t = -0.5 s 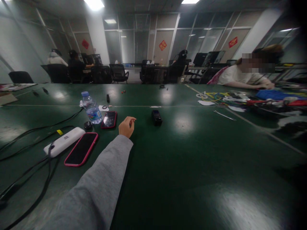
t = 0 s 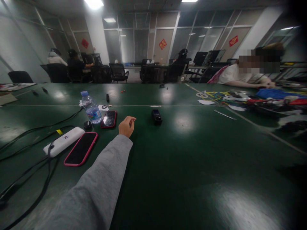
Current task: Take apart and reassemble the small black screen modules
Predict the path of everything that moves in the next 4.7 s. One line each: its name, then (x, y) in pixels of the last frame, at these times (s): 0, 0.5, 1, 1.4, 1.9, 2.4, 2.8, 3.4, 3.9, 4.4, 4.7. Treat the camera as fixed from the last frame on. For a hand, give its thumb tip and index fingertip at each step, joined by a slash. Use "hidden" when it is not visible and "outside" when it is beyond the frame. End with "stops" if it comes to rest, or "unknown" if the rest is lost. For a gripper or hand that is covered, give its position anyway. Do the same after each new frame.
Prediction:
small black screen module: hidden (233, 154) (148, 129) (146, 129) (145, 128) (146, 128) (148, 125) stops
left hand: (132, 121)/(135, 119) (133, 122)/(137, 121) (137, 124)/(139, 123) (139, 122)/(139, 122) (143, 123)/(141, 122) (144, 124)/(141, 121) (146, 125)/(143, 118) (149, 129)/(145, 120) stops

